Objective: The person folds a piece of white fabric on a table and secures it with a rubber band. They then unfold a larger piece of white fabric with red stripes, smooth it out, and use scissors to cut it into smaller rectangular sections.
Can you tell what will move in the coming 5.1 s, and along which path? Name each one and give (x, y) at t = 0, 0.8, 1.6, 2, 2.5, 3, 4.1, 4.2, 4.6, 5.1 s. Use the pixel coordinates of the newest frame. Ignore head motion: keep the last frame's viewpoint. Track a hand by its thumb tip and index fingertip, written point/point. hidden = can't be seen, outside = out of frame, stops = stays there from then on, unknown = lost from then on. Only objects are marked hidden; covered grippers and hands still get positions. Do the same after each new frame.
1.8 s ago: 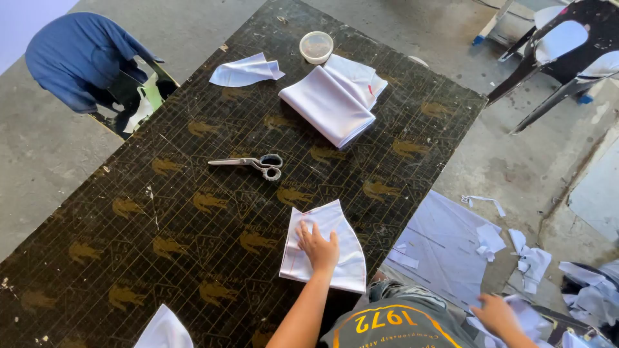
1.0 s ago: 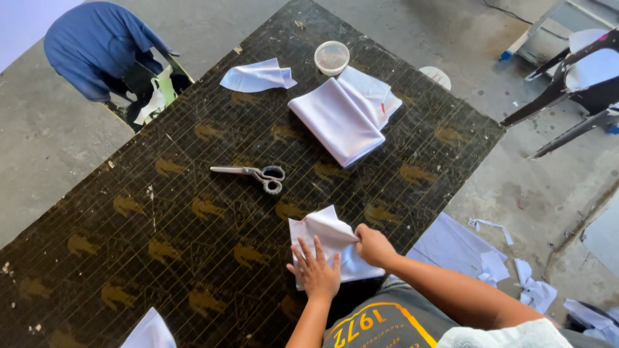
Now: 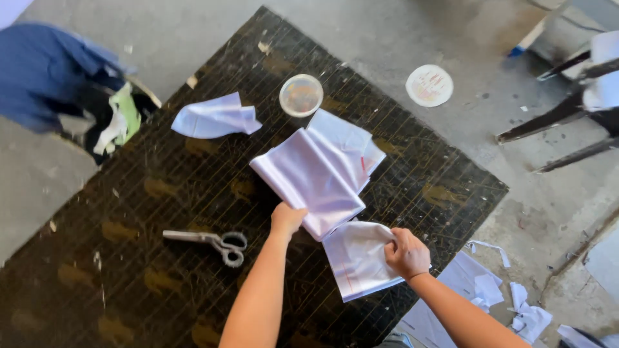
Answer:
stack of white fabric sleeve pieces: (361, 259) (365, 260) (307, 310) (294, 342) stops
small white fabric piece: (215, 118) (245, 154) outside outside outside outside outside outside (282, 332) (308, 313)
left hand: (307, 212)/(294, 208) (240, 162)/(235, 161) outside outside outside outside outside outside outside outside
right hand: (390, 244)/(392, 232) (396, 244)/(395, 232) (334, 304)/(329, 289) outside outside outside outside outside (318, 315)/(300, 320) (350, 324)/(344, 324)

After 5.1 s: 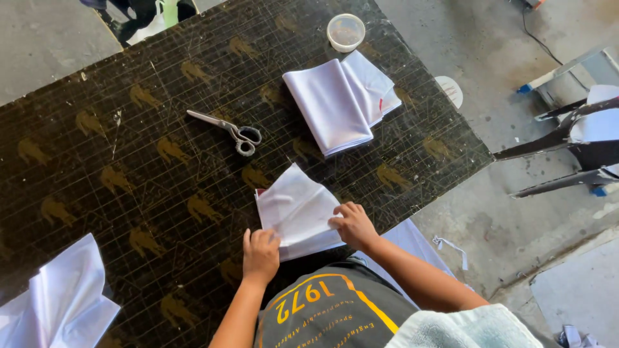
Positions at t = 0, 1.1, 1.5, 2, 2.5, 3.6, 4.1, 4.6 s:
stack of white fabric sleeve pieces: (300, 217) (291, 217) (318, 210) (319, 210) (348, 197) (432, 141) stops
large white fabric with pinkish red stripes: (338, 102) (338, 102) (338, 102) (338, 102) (338, 102) (342, 107) (333, 155) (344, 154)
left hand: (274, 247)/(277, 243) (281, 264)/(282, 254) (281, 269)/(261, 244) (282, 269)/(261, 245) (283, 269)/(263, 245) (316, 148)/(304, 141) (334, 185)/(320, 174) (319, 172)/(316, 173)
right hand: (336, 225)/(330, 224) (323, 229)/(328, 225) (347, 218)/(347, 204) (344, 213)/(347, 206) (376, 193)/(378, 189) (424, 175)/(429, 175) (429, 172)/(433, 171) (432, 172)/(435, 171)

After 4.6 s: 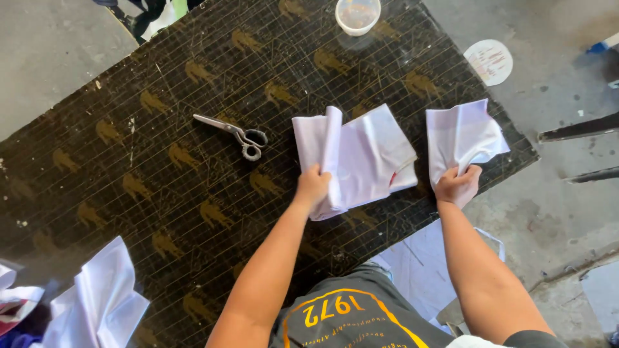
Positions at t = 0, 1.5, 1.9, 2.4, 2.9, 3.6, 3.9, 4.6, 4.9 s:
stack of white fabric sleeve pieces: (462, 137) (451, 162) (453, 164) (447, 164) (438, 166) (223, 217) (222, 255) stops
large white fabric with pinkish red stripes: (353, 159) (295, 199) (295, 199) (292, 199) (254, 222) (234, 232) (249, 225) (274, 216) (238, 239)
left hand: (329, 176)/(326, 175) (303, 224)/(303, 221) (317, 235)/(312, 228) (296, 217)/(297, 215) (186, 308)/(190, 302) (198, 299)/(195, 303) (200, 298)/(196, 301) (230, 287)/(222, 288) (229, 288)/(225, 286)
right hand: (461, 170)/(465, 169) (453, 183)/(468, 181) (454, 182)/(467, 182) (451, 182)/(464, 182) (447, 184)/(458, 180) (298, 186)/(287, 157) (301, 206)/(310, 188) (397, 152)/(401, 148) (277, 223)/(277, 203)

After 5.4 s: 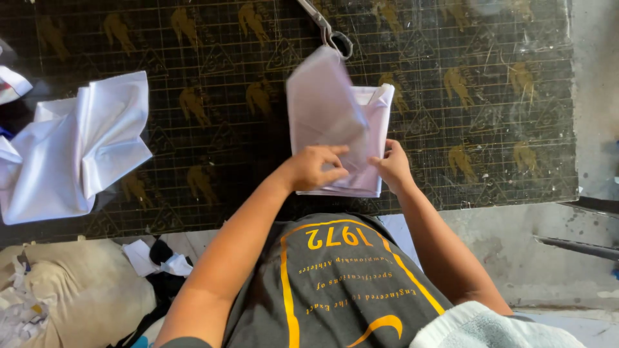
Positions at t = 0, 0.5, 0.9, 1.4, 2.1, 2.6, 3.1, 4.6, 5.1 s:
large white fabric with pinkish red stripes: (339, 130) (328, 139) (315, 139) (320, 151) (316, 164) (316, 162) (317, 162) (338, 249) (312, 277)
left hand: (347, 172)/(341, 172) (300, 167)/(308, 151) (314, 188)/(313, 188) (320, 183)/(312, 174) (309, 192)/(308, 174) (307, 168)/(306, 163) (309, 171)/(307, 163) (297, 241)/(307, 218) (298, 274)/(313, 262)
right hand: (368, 160)/(382, 143) (329, 194)/(342, 183) (352, 177)/(345, 171) (335, 178)/(326, 168) (325, 186)/(317, 172) (320, 173)/(316, 162) (320, 171)/(319, 162) (321, 232)/(320, 233) (311, 303)/(328, 297)

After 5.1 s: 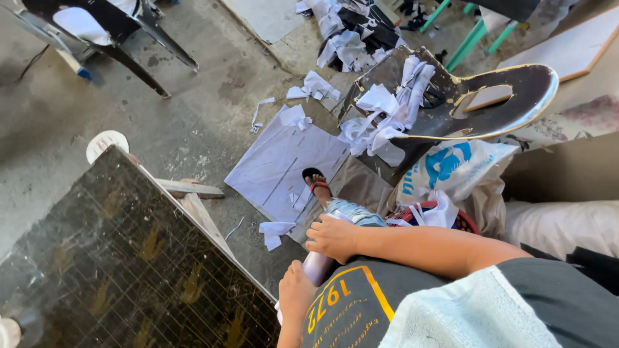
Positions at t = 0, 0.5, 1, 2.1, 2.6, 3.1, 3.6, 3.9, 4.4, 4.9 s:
large white fabric with pinkish red stripes: (313, 269) (288, 174) (236, 143) hidden hidden outside outside (231, 86) (175, 169) (161, 230)
thin white fabric strip: hidden hidden hidden outside outside outside outside (227, 37) (192, 121) (164, 200)
left hand: (322, 279)/(304, 275) (300, 186)/(279, 191) (233, 128)/(234, 152) unknown
right hand: (332, 253)/(316, 247) (298, 162)/(283, 154) (345, 85)/(348, 73) outside outside outside outside (227, 4)/(228, 5) (181, 94)/(182, 86) (151, 183)/(154, 181)

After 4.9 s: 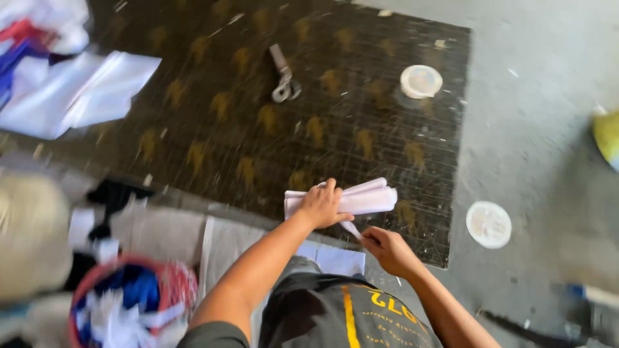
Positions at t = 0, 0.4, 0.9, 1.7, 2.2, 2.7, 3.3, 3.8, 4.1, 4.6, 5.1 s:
large white fabric with pinkish red stripes: (343, 200) (335, 202) (335, 203) (331, 195) (332, 195) (338, 201) (347, 193) (326, 202) (312, 194) (284, 235) (270, 330)
thin white fabric strip: (350, 229) (331, 191) (327, 198) (341, 187) (340, 202) (337, 196) (338, 187) (340, 197) (332, 198) (301, 224) (275, 311)
left hand: (353, 220)/(336, 195) (329, 198)/(320, 189) (322, 205)/(324, 202) (332, 200)/(330, 204) (338, 207)/(333, 212) (333, 197)/(328, 192) (333, 194)/(334, 198) (336, 202)/(335, 202) (328, 200)/(329, 197) (303, 227)/(311, 226) (275, 319)/(266, 321)
right hand: (362, 243)/(363, 245) (336, 203)/(339, 205) (331, 193)/(331, 193) (333, 197)/(338, 201) (342, 213)/(349, 214) (357, 195)/(352, 202) (342, 187)/(343, 188) (347, 189)/(344, 193) (336, 190)/(335, 196) (297, 235)/(297, 227) (290, 302)/(295, 291)

